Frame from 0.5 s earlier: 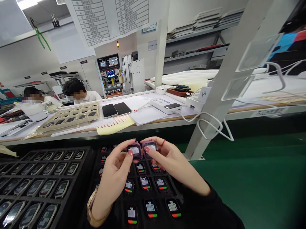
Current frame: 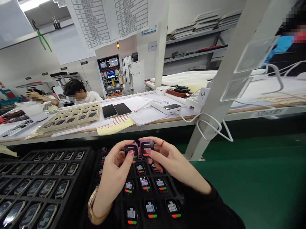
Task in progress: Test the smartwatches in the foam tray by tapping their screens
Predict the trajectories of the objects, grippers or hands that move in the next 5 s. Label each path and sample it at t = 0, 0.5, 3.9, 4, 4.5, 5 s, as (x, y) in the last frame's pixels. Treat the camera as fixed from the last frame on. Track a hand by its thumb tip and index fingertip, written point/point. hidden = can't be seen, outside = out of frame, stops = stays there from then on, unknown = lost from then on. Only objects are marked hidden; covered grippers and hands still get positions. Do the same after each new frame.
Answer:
purple smartwatch: (131, 151) (136, 164) hidden hidden hidden (111, 182)
purple smartwatch: (147, 149) (147, 148) hidden hidden hidden (168, 154)
left hand: (133, 150)/(133, 142) (147, 176)/(138, 155) unknown

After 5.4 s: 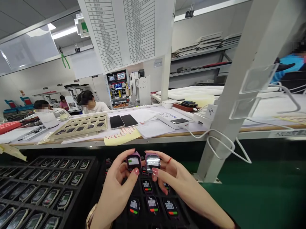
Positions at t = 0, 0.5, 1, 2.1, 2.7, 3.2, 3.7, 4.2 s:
purple smartwatch: (133, 162) (139, 162) (138, 162) (133, 158) (130, 156) stops
purple smartwatch: (153, 163) (154, 163) (154, 163) (155, 158) (161, 154) (164, 150) (163, 151) (162, 153)
left hand: (138, 167)/(133, 150) (141, 166)/(138, 151) (144, 167)/(137, 149) (139, 164)/(131, 147) stops
right hand: (149, 164)/(144, 153) (157, 154)/(147, 154) (159, 154)/(147, 154) (161, 151)/(149, 147) (166, 148)/(154, 144) (169, 148)/(159, 142) (164, 151)/(157, 142) (162, 154)/(155, 143)

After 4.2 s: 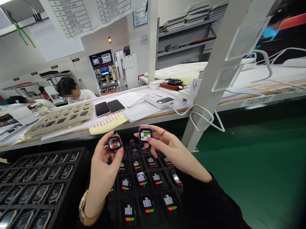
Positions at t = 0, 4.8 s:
purple smartwatch: (114, 143) outside
purple smartwatch: (145, 135) outside
left hand: (123, 148)/(113, 132) outside
right hand: (145, 137)/(139, 126) (183, 194)/(178, 193)

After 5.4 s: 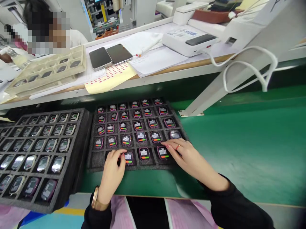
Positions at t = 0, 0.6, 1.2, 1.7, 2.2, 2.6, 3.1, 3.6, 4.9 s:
left hand: (123, 155)/(127, 152) (127, 155)/(129, 150) (126, 168)/(132, 160) (122, 168)/(126, 160) (125, 171)/(130, 163) (118, 167)/(120, 156) (99, 156)/(95, 147) (100, 155)/(96, 147) (99, 150)/(94, 145)
right hand: (167, 145)/(161, 147) (172, 147)/(162, 144) (169, 171)/(154, 158) (153, 161)/(142, 150) (144, 159)/(132, 149) (133, 154)/(126, 148) (118, 154)/(114, 148) (131, 149)/(125, 143) (176, 142)/(165, 133)

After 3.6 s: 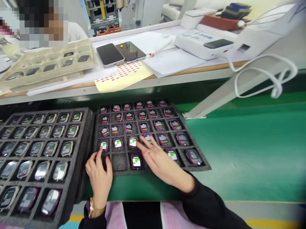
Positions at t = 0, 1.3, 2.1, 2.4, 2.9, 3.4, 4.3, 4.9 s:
right hand: (144, 152)/(135, 146) (191, 145)/(177, 135) (187, 131)/(176, 127) (184, 130)/(174, 130) (166, 132)/(159, 134) (150, 133)/(145, 134) (118, 140)/(114, 134) (107, 140)/(105, 135)

